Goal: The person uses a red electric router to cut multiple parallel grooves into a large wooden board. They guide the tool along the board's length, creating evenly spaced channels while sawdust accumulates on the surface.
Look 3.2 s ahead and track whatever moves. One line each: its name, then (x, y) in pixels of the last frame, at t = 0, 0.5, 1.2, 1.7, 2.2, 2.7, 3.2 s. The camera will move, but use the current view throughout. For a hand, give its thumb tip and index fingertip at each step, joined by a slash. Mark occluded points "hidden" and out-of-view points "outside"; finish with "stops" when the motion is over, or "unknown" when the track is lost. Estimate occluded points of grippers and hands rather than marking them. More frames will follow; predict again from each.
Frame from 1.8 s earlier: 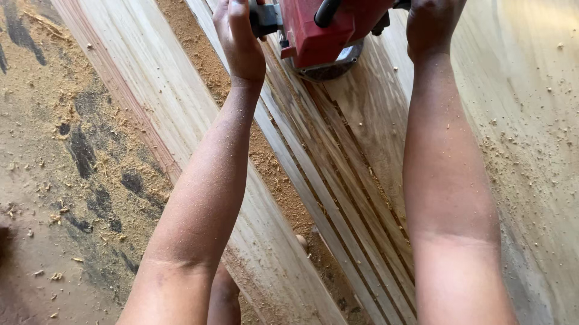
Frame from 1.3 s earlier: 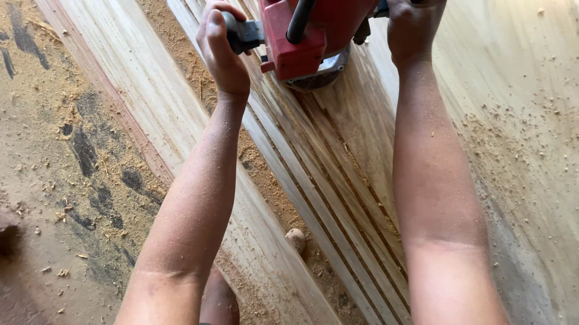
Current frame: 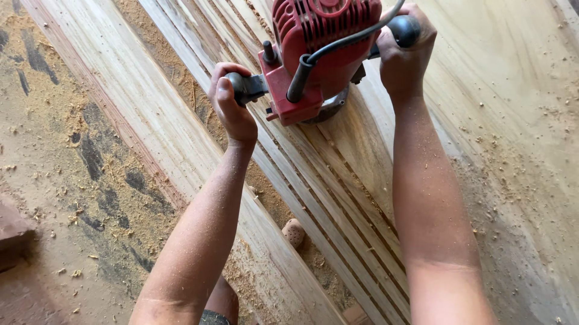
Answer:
red electric router: (318, 57) (335, 79) (348, 104) (366, 122) (390, 162) (418, 201) (442, 218)
left hand: (223, 79)/(244, 76) (241, 106)/(260, 99) (256, 127)/(273, 117) (276, 149)/(290, 137) (304, 192)/(315, 173) (335, 236)/(342, 209) (363, 266)/(362, 233)
right hand: (385, 32)/(385, 28) (403, 56)/(399, 51) (424, 76)/(427, 67) (440, 92)/(439, 96) (460, 130)/(461, 135) (485, 167)/(488, 174) (505, 178)/(509, 177)

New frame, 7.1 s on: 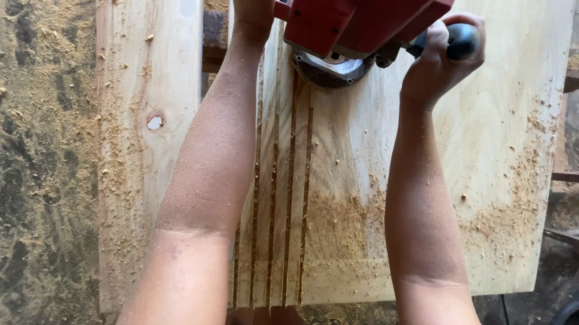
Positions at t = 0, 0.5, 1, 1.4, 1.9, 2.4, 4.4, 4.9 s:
red electric router: (348, 27) (348, 55) (352, 78) (355, 98) (358, 147) (354, 203) (346, 245) (338, 259)
right hand: (440, 28)/(440, 30) (481, 77)/(436, 69) (466, 108)/(433, 100) (461, 133)/(431, 123) (453, 179)/(428, 166) (446, 232)/(422, 215) (446, 299)/(428, 276) (441, 307)/(423, 287)

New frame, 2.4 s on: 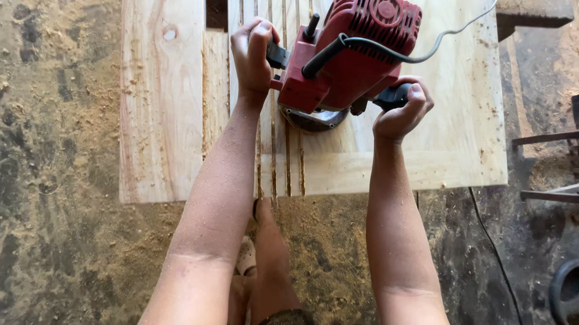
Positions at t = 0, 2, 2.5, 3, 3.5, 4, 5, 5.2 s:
red electric router: (340, 63) (338, 124) (333, 139) (333, 144) (334, 158) (332, 171) (330, 188) (331, 191)
right hand: (418, 87)/(398, 84) (428, 145)/(411, 134) (425, 156)/(408, 147) (425, 160)/(407, 152) (422, 171)/(400, 165) (420, 184)/(398, 177) (417, 196)/(397, 188) (416, 199)/(398, 190)

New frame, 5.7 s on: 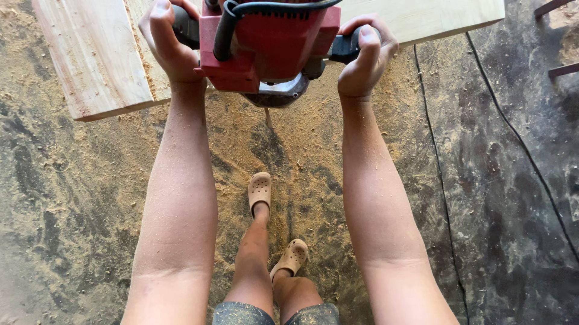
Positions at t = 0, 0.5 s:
left hand: (194, 11)/(183, 18) (171, 12)/(189, 22)

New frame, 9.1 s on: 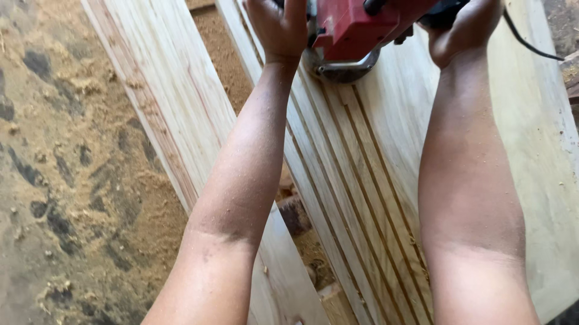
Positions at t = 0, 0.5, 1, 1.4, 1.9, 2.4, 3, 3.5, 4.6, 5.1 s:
red electric router: (362, 25) outside outside outside outside outside outside outside outside outside
left hand: outside/(289, 1) outside outside outside outside outside outside outside outside outside

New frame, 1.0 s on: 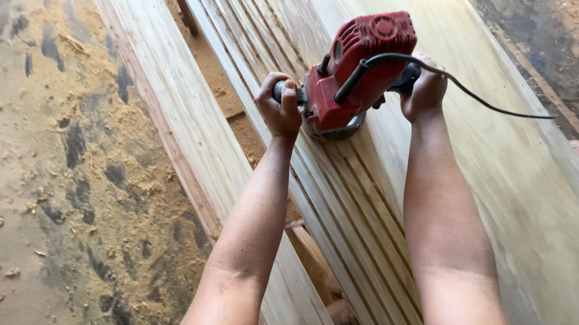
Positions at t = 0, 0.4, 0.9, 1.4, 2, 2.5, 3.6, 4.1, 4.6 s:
red electric router: (353, 77) (323, 31) outside outside outside outside outside outside outside
left hand: (288, 82)/(291, 83) (261, 31)/(265, 35) outside outside outside outside outside outside outside
right hand: (422, 55)/(407, 56) (389, 15)/(378, 20) outside outside outside outside outside outside outside

